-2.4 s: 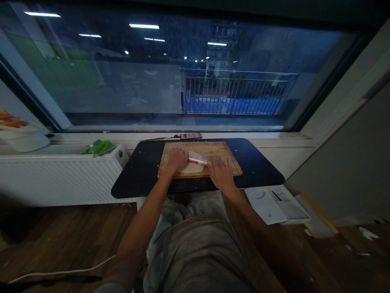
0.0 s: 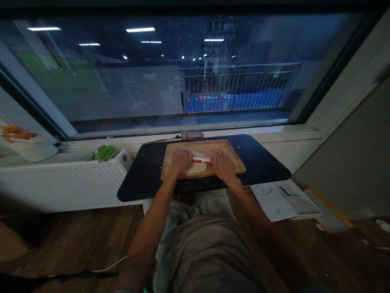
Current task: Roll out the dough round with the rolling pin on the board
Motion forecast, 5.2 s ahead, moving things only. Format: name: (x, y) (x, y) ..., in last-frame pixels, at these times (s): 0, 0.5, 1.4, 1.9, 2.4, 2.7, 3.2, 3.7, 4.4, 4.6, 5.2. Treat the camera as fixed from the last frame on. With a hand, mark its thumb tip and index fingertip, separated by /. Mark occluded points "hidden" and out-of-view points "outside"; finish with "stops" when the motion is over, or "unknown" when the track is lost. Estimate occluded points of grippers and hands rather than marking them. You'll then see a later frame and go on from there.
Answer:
wooden rolling pin with red and white label: (200, 160) (201, 160) (201, 160) (199, 165) (198, 160) (199, 162) (200, 165) (198, 163) (199, 153) (201, 152) (203, 157)
left hand: (190, 153)/(188, 156) (190, 154)/(188, 156) (190, 153)/(189, 155) (186, 163)/(187, 162) (186, 158)/(185, 156) (187, 160)/(185, 161) (187, 163)/(186, 162) (190, 172)/(188, 161) (182, 159)/(176, 145) (193, 158)/(178, 142) (187, 151)/(187, 147)
right hand: (213, 157)/(213, 156) (212, 152)/(213, 153) (212, 155)/(213, 157) (213, 166)/(210, 159) (207, 151)/(207, 152) (207, 151)/(209, 153) (213, 160)/(211, 157) (207, 164)/(205, 157) (212, 156)/(211, 150) stops

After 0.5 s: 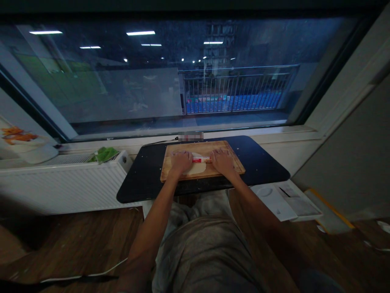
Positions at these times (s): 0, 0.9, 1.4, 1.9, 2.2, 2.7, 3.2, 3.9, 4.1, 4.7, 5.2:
wooden rolling pin with red and white label: (200, 160) (201, 160) (198, 166) (198, 161) (198, 162) (200, 165) (198, 163) (198, 154) (200, 152) (202, 157) (203, 159)
left hand: (190, 154)/(188, 157) (190, 154)/(189, 156) (185, 164)/(187, 162) (185, 159)/(184, 157) (186, 160)/(184, 162) (186, 164)/(186, 162) (190, 173)/(188, 162) (182, 160)/(176, 146) (193, 158)/(177, 143) (186, 152)/(187, 148) (200, 177)/(198, 156)
right hand: (211, 153)/(212, 153) (212, 155)/(213, 157) (213, 166)/(209, 160) (206, 152)/(206, 152) (207, 151)/(208, 154) (212, 161)/(210, 158) (206, 165)/(204, 158) (212, 157)/(210, 150) (212, 156)/(210, 150) (212, 159)/(209, 152) (211, 161)/(208, 154)

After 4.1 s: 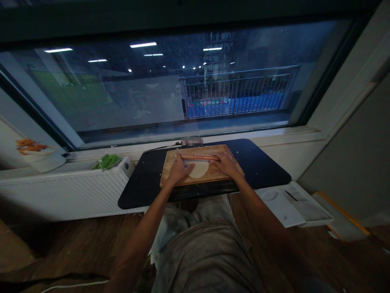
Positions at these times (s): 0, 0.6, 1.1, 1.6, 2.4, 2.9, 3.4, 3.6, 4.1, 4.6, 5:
wooden rolling pin with red and white label: (200, 157) (202, 162) (202, 164) (199, 163) (199, 162) (201, 174) (198, 168) (198, 171) (199, 175) (200, 175) (198, 172)
left hand: (192, 163)/(177, 148) (186, 157)/(186, 153) (199, 182)/(197, 161) (194, 176)/(193, 160) unknown
right hand: (212, 160)/(210, 154) (212, 163)/(209, 157) (211, 165)/(208, 158) (207, 165)/(206, 159) (207, 157)/(203, 156) (213, 170)/(212, 162) (208, 160)/(207, 155) (211, 161)/(209, 156) (214, 165)/(213, 164) (215, 167)/(214, 164) (212, 162)/(213, 164)

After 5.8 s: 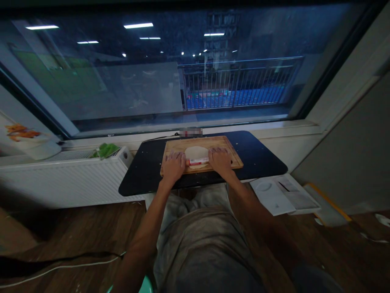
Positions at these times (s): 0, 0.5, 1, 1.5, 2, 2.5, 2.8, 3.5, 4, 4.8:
wooden rolling pin with red and white label: (197, 161) (198, 165) (198, 158) (198, 163) (199, 163) (197, 154) (197, 159) (194, 151) (195, 156) (195, 152)
left hand: (183, 157)/(184, 155) (183, 163)/(185, 160) (186, 157)/(186, 157) (189, 165)/(188, 158) (191, 164)/(188, 159) (191, 156)/(189, 154) (192, 162)/(188, 157) (192, 153)/(187, 146) (190, 158)/(187, 151) (192, 155)/(186, 149)
right hand: (210, 151)/(211, 153) (214, 158)/(212, 157) (210, 148)/(211, 151) (205, 161)/(206, 156) (205, 162)/(206, 158) (202, 154)/(204, 151) (203, 160)/(205, 153) (197, 152)/(201, 147) (200, 157)/(201, 150) (198, 155)/(200, 146)

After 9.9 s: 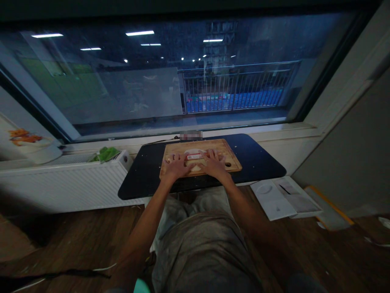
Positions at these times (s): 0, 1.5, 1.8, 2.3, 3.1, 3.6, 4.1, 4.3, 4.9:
wooden rolling pin with red and white label: (194, 156) (193, 157) (193, 152) (194, 157) (195, 156) (196, 156) (196, 158) (197, 161) (197, 169)
left hand: (194, 162)/(187, 153) (190, 163)/(181, 155) (189, 153)/(180, 150) (185, 159)/(183, 154) unknown
right hand: (197, 162)/(199, 151) (204, 160)/(203, 151) (203, 151)/(204, 146) (206, 158)/(206, 151) unknown

